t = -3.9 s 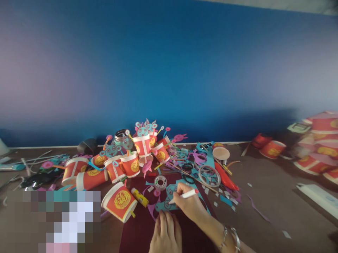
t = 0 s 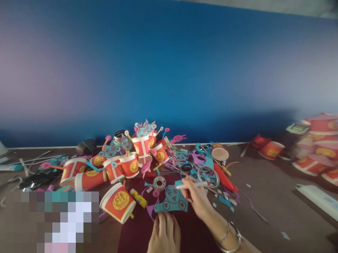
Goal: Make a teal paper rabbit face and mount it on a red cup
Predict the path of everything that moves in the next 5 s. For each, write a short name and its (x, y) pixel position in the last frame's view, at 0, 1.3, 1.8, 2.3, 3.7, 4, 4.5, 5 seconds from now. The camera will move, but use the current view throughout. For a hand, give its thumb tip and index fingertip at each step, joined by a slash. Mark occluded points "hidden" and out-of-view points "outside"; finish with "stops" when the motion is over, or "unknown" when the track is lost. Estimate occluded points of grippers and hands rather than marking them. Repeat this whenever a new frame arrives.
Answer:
white marker with red end: (192, 186) (182, 197) (182, 197) (182, 196) (200, 201) (200, 201) (203, 196) (208, 192)
right hand: (183, 179)/(189, 190) (171, 197)/(178, 203) (170, 196)/(178, 202) (171, 194)/(178, 199) (187, 197)/(194, 204) (188, 197)/(193, 203) (190, 188)/(197, 199) (196, 183)/(197, 192)

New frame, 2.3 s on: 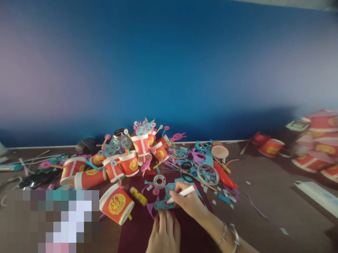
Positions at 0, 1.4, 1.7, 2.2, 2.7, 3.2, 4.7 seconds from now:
white marker with red end: (182, 194) (200, 199) (200, 198) (203, 194) (208, 189) (205, 181) (202, 187)
right hand: (171, 192)/(178, 197) (187, 195)/(194, 202) (188, 195)/(193, 201) (190, 186)/(197, 197) (196, 181)/(197, 190) (204, 172)/(192, 177) (193, 181)/(191, 187)

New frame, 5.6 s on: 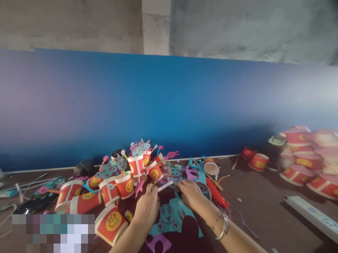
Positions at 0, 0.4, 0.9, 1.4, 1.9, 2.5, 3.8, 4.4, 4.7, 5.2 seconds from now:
teal paper sheet with rabbit drawing: (172, 216) (178, 214) (181, 219) (176, 179) (152, 177) (161, 181) (163, 181) (163, 180) (162, 178) (162, 177)
black-handled scissors: (178, 191) (186, 190) (192, 191) (197, 181) (179, 196) (178, 199) (179, 198) (180, 197) (181, 195) (180, 193)
left hand: (155, 196)/(158, 194) (176, 231)/(171, 203) (173, 223)/(174, 195) (165, 181)/(165, 176) (158, 180)/(158, 179) (164, 186)/(165, 191) (168, 188)/(171, 194) (166, 185)/(168, 185) (167, 184)/(167, 184) (166, 183)/(165, 180)
right hand: (186, 194)/(177, 189) (196, 197)/(186, 188) (192, 201)/(191, 195) (192, 183)/(193, 178) (173, 203)/(175, 199) (171, 201)/(168, 200) (172, 198)/(175, 205) (173, 197)/(172, 203) stops

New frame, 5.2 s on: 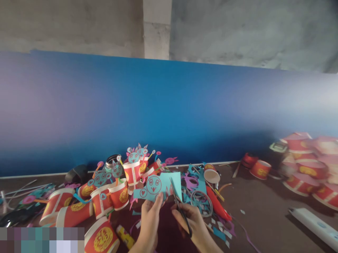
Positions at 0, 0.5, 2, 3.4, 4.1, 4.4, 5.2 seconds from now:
teal paper sheet with rabbit drawing: (158, 187) (159, 186) (165, 179) (167, 181) (169, 183) stops
black-handled scissors: (178, 206) (179, 206) (179, 213) stops
left hand: (163, 194)/(162, 190) (166, 194)/(165, 193) (157, 186)/(156, 192) (160, 187)/(157, 193) (161, 188)/(159, 193) (159, 186)/(158, 190) (164, 191)/(161, 199)
right hand: (171, 211)/(171, 215) (171, 212)/(170, 212) (177, 225)/(173, 227) (177, 225)/(174, 228) (175, 228)/(175, 233) (175, 226)/(174, 231) (175, 224)/(174, 228)

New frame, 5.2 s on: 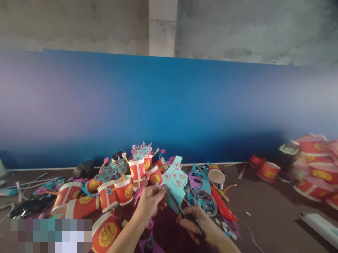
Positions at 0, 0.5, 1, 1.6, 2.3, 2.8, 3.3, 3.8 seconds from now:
teal paper sheet with rabbit drawing: (175, 181) (175, 182) (176, 181) (179, 183) (180, 185) (181, 191) (180, 196) (180, 191)
black-handled scissors: (183, 213) (182, 213) (181, 212) (180, 211) (181, 213) (181, 216) (183, 219) (192, 201)
small teal paper rabbit ear: hidden hidden hidden hidden hidden hidden (166, 208) (173, 240)
left hand: (168, 188)/(165, 196) (170, 189)/(165, 198) (170, 189)/(167, 196) (172, 191)/(169, 199) (171, 194)/(167, 200) (170, 198)/(165, 204) (169, 205)/(165, 211) (172, 235)/(172, 245)
right hand: (179, 221)/(178, 225) (176, 220)/(176, 224) (176, 219)/(174, 220) (173, 218)/(173, 220) (175, 219)/(174, 221) (176, 224)/(174, 227) (181, 231)/(180, 235) (182, 204)/(184, 198)

